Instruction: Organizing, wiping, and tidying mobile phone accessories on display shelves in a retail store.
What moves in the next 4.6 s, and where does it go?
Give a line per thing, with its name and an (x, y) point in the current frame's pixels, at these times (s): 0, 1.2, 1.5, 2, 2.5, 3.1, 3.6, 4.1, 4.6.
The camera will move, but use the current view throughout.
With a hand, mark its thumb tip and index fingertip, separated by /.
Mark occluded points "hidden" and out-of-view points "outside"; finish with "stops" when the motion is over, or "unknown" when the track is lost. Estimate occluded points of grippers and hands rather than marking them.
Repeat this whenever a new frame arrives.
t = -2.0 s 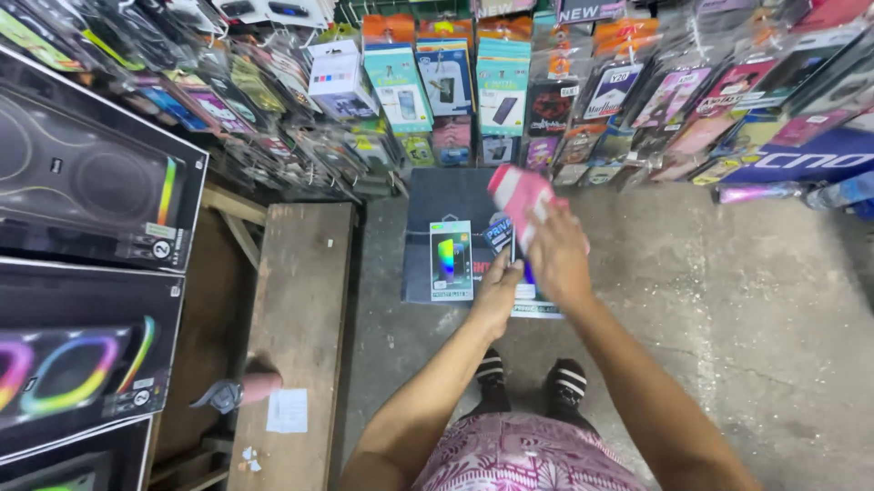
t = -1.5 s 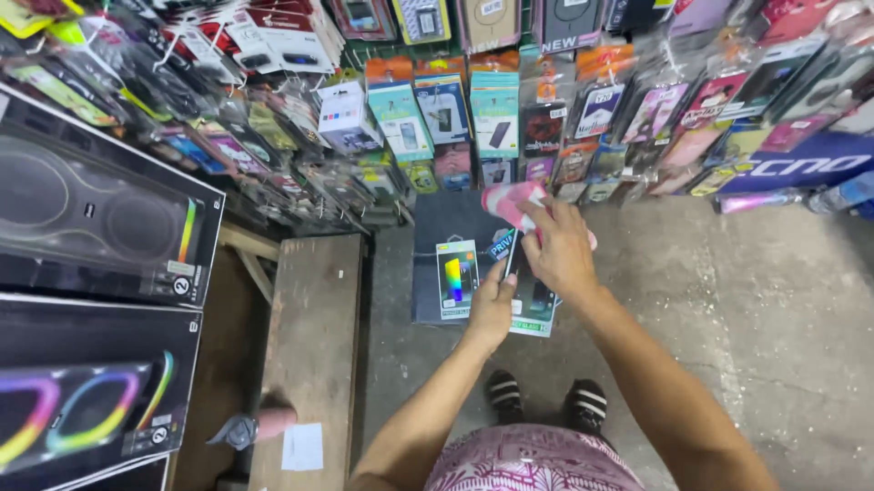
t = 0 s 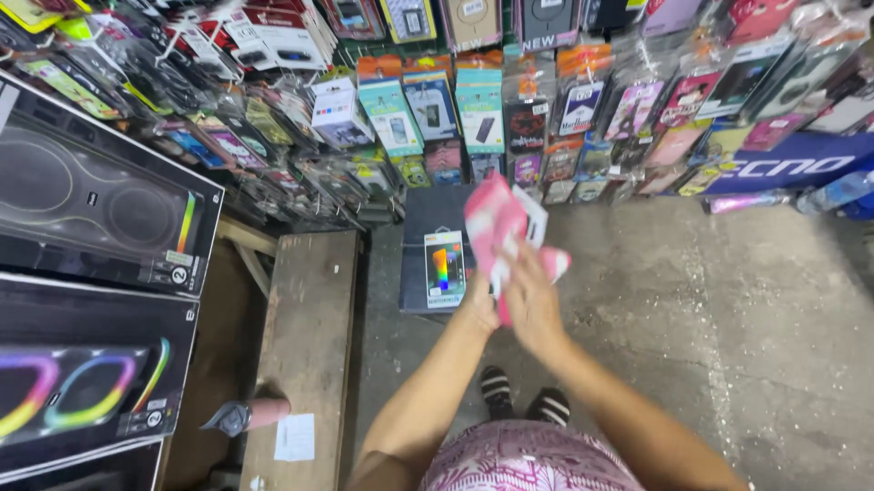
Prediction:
pink and white striped cloth: (497, 232) (549, 279) (570, 261) (558, 270) (502, 247) (532, 216) (554, 249) (517, 202) (529, 228)
white-green glass screen protector pack: (527, 229) (441, 254) (445, 255) (449, 267) stops
blue privacy screen protector pack: (482, 227) (482, 227) (482, 227) (519, 253) (514, 223) (528, 265) (520, 245) (511, 268) (502, 269)
left hand: (501, 240)/(525, 241) (468, 267)/(437, 257) (473, 276)/(444, 262) (521, 276)/(505, 282) (499, 275)/(498, 260) (507, 277)/(510, 257) (507, 263)/(501, 242) (505, 249)/(519, 257) (517, 262)/(517, 244)
right hand: (510, 281)/(494, 250) (560, 288)/(556, 269) (577, 274)/(577, 257) (566, 284)/(564, 263) (519, 286)/(503, 258) (550, 226)/(538, 209) (553, 261)/(546, 247) (531, 251)/(533, 216) (528, 268)/(521, 246)

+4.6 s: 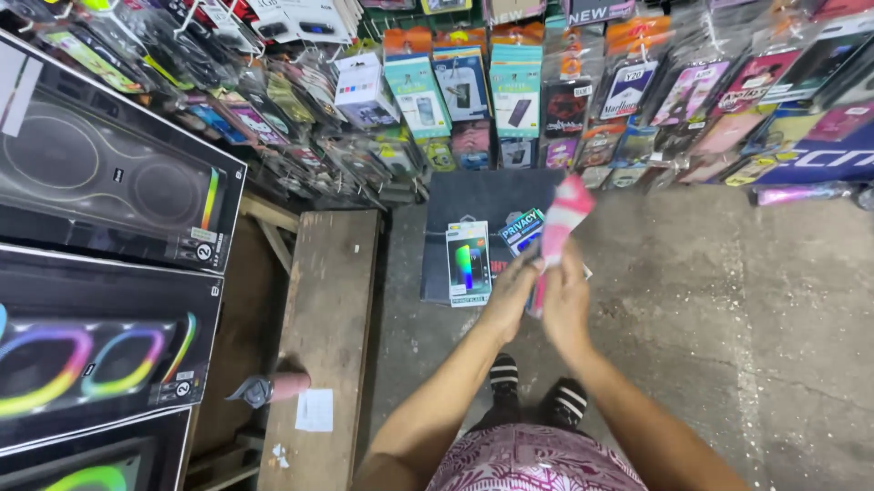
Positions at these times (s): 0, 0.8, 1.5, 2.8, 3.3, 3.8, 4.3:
pink and white striped cloth: (560, 225) (616, 264) (625, 267) (591, 239) (560, 238) (564, 195) (587, 263)
blue privacy screen protector pack: (534, 280) (469, 251) (468, 258) (468, 258) (468, 258) (468, 258) hidden
blue privacy screen protector pack: (524, 235) (524, 235) (548, 240) (550, 256) (542, 259) (527, 272) (464, 236)
left hand: (545, 262)/(545, 242) (501, 270)/(476, 250) (532, 266)/(524, 270) (527, 259)/(514, 234) (541, 243)/(549, 245) (530, 251)/(540, 260) (495, 258)/(469, 243)
right hand: (556, 268)/(550, 244) (622, 274)/(617, 260) (622, 280)/(616, 263) (589, 265)/(582, 244) (559, 273)/(553, 250) (565, 230)/(565, 207) (594, 273)/(595, 256)

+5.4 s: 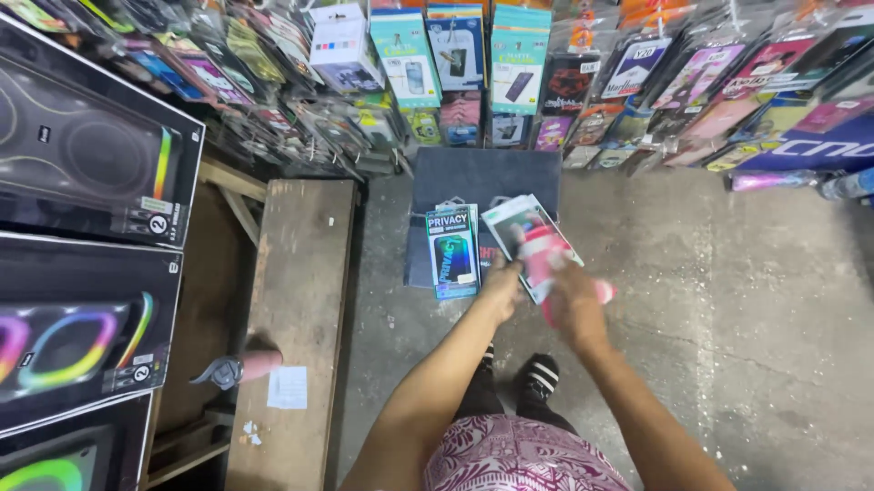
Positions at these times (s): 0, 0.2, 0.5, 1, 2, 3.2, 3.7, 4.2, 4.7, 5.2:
pink and white striped cloth: (545, 256) (543, 215) (525, 214) (562, 211) (519, 231) (586, 255) (594, 260) (530, 211) (542, 206) (574, 216)
white-green glass screen protector pack: (522, 237) (542, 283) (549, 300) (550, 291) (510, 288) (444, 254) stops
white-green glass screen protector pack: hidden (510, 228) (510, 228) (510, 228) (510, 228) (510, 228) (522, 239) (539, 292) (537, 295) (532, 295)
left hand: (521, 255)/(501, 246) (536, 275)/(525, 252) (535, 283)/(532, 250) (530, 277)/(535, 259) (503, 242)/(524, 254) (542, 249)/(497, 242) (522, 253)/(505, 250) (533, 277)/(526, 251) (522, 280)/(515, 251) (507, 280)/(502, 253)
right hand: (554, 287)/(548, 273) (550, 250)/(540, 222) (537, 252)/(521, 226) (577, 235)/(568, 216) (527, 270)/(518, 242) (592, 273)/(591, 252) (599, 276)/(598, 255) (545, 239)/(535, 214) (556, 246)/(545, 215) (586, 237)/(580, 226)

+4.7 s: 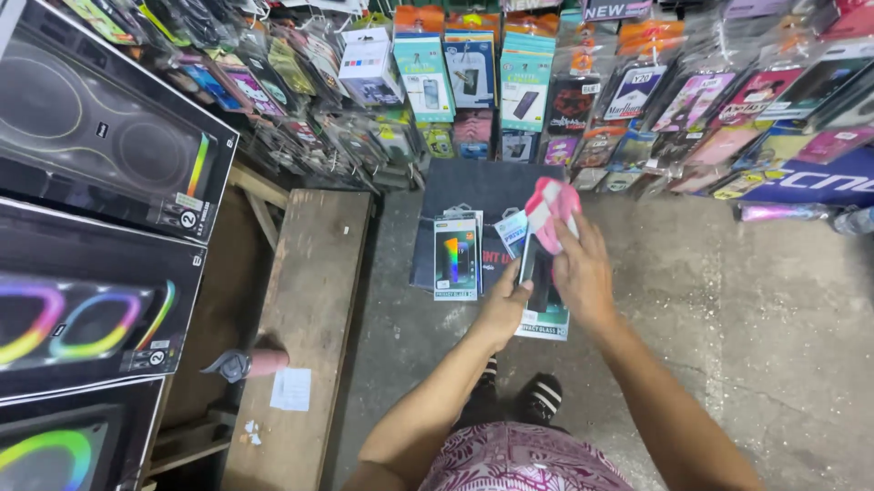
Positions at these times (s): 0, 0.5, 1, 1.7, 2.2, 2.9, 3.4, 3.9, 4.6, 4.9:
pink and white striped cloth: (552, 213) (583, 225) (527, 275) (512, 300) (583, 267) (601, 275) (557, 254) (562, 206) (594, 205) (589, 250)
white-green glass screen protector pack: (542, 284) (538, 289) (528, 239) (470, 223) (455, 251) stops
white privacy screen protector pack: (512, 232) (512, 232) (512, 232) (512, 232) (512, 232) (540, 250) (544, 227) (559, 271) (556, 248) (554, 252)
left hand: (530, 283)/(525, 256) (515, 282)/(511, 257) (509, 233)/(534, 247) (495, 237)/(473, 219) (506, 252)/(492, 227) (537, 268)/(507, 251) (534, 249)/(535, 236) (543, 261)/(542, 238) (534, 257)/(534, 232) (547, 259)/(530, 223)
right hand: (564, 252)/(554, 221) (594, 246)/(588, 235) (526, 315)/(519, 288) (518, 303)/(512, 289) (589, 279)/(584, 269) (607, 285)/(603, 274) (560, 286)/(550, 281) (569, 235)/(560, 206) (600, 230)/(600, 208) (581, 256)/(589, 235)

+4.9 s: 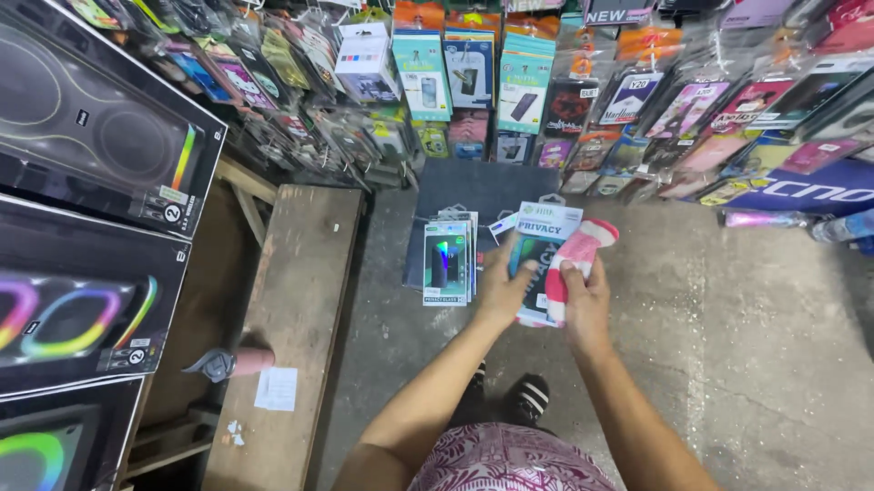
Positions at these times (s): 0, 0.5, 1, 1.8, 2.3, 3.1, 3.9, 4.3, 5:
pink and white striped cloth: (576, 259) (543, 236) (517, 312) (591, 278) (559, 302) (547, 227) (572, 189) (591, 218) (563, 190)
white privacy screen protector pack: (542, 262) (520, 278) (503, 218) (445, 260) stops
white-green glass screen protector pack: (504, 228) (504, 228) (504, 228) (504, 228) (517, 236) (551, 211) (474, 335) (453, 344) (396, 373)
left hand: (535, 267)/(519, 231) (523, 249)/(539, 254) (518, 256)/(501, 225) (531, 283)/(525, 255) (522, 281)/(504, 266) (531, 247)/(535, 229) (536, 267)/(535, 241) (524, 264)/(512, 233) (535, 241)/(545, 245)
right hand: (569, 265)/(577, 244) (543, 269)/(534, 243) (517, 275)/(512, 262) (590, 282)/(584, 274) (557, 293)/(563, 281) (540, 265)/(542, 233) (585, 213)/(583, 199) (587, 216)/(592, 205) (564, 222)/(552, 207)

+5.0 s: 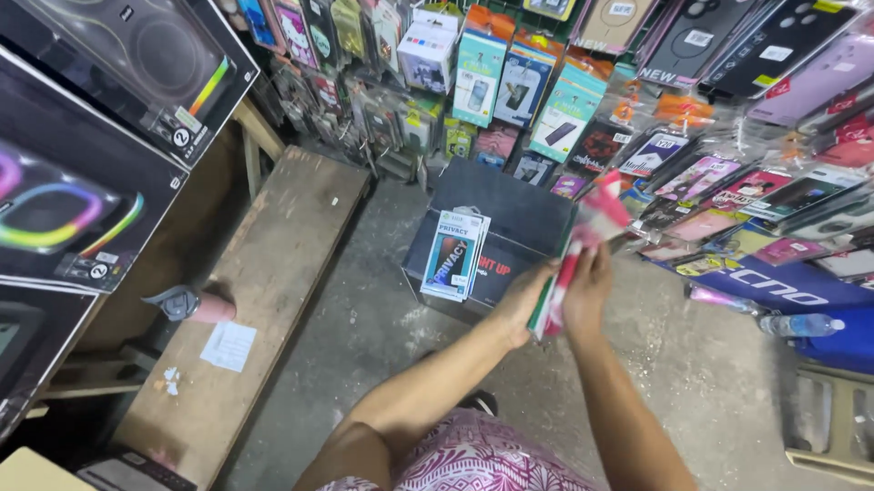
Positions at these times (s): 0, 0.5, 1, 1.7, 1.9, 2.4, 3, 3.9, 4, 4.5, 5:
pink and white striped cloth: (595, 222) (573, 218) (579, 232) (512, 228) (494, 253) (538, 233) (522, 265) stops
white-green glass screen protector pack: (552, 284) (507, 290) (489, 276) (450, 261) (448, 212) (457, 245) (601, 261) outside outside outside outside
left hand: (562, 259)/(567, 266) (540, 262)/(551, 255) (528, 282)/(506, 237) (496, 258)/(497, 240) (475, 245)/(480, 229) (480, 260)/(475, 245) (557, 280)/(557, 249) outside outside outside outside
right hand: (592, 249)/(582, 235) (568, 247)/(552, 233) (568, 238)/(575, 242) (511, 246)/(519, 215) (475, 283)/(480, 253) (527, 239)/(534, 242) (593, 293)/(595, 277) outside outside outside outside

